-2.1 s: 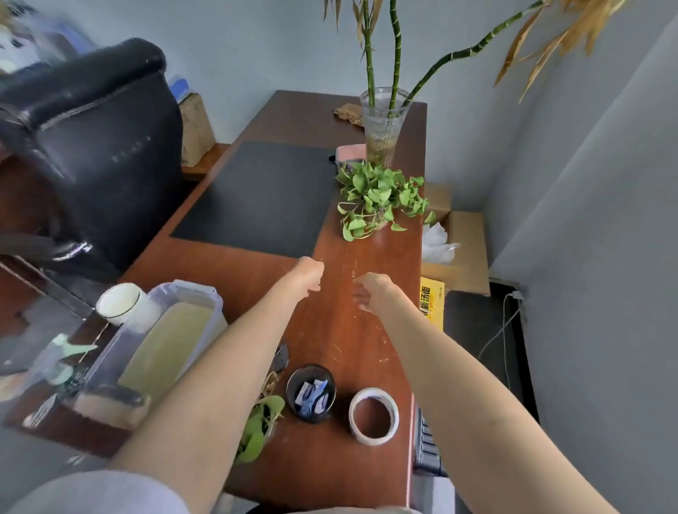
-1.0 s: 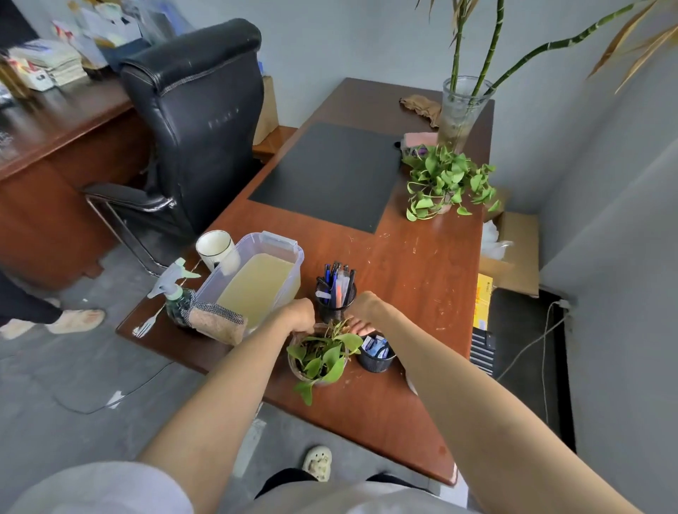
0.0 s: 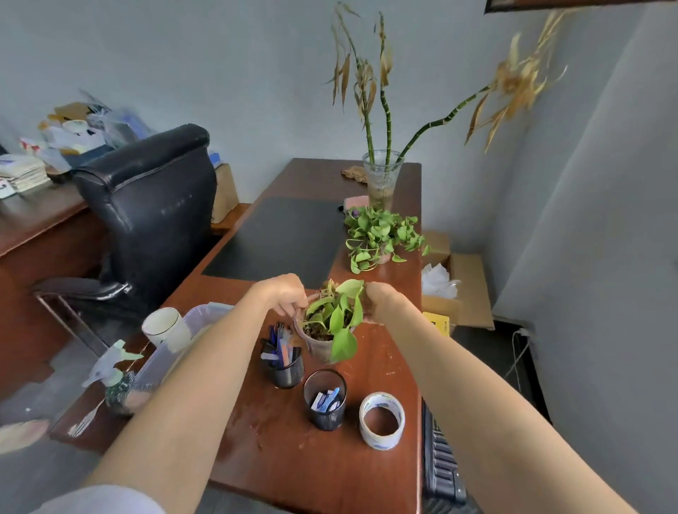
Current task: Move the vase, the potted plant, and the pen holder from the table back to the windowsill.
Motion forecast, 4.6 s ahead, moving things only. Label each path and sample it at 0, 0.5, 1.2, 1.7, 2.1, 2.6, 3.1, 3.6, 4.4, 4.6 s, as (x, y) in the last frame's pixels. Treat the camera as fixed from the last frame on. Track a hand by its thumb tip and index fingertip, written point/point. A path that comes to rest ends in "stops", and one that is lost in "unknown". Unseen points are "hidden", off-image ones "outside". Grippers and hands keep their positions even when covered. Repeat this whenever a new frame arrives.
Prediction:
small potted plant: (329, 326) (377, 289) (388, 277) stops
black mesh holder with pens: (284, 361) (284, 361) (284, 361) (284, 361) (284, 361) (295, 347) (305, 334) (341, 300) (341, 292) (341, 291)
left hand: (300, 303)/(303, 311) (353, 278)/(352, 281) (365, 273)/(362, 284) (366, 288)/(363, 292) (323, 296)/(327, 303) (263, 319)/(266, 320) (276, 305)/(283, 319) (322, 305)/(324, 300) (326, 295)/(329, 289) (326, 296)/(328, 292)
right hand: (362, 291)/(351, 296) (413, 289)/(412, 294) (419, 279)/(403, 284) (404, 285)/(395, 297) (349, 300)/(344, 312) unknown

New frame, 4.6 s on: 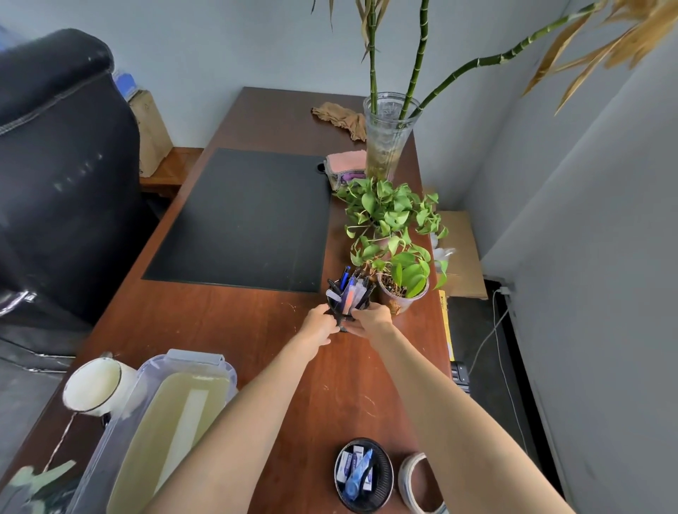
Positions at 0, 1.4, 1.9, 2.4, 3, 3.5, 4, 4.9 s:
black mesh cup with small stationery: (363, 475) hidden (292, 315) (293, 303) stops
white tape roll: (420, 484) (420, 484) (420, 484) (420, 484) (420, 484) (424, 474) (376, 405) (228, 301)

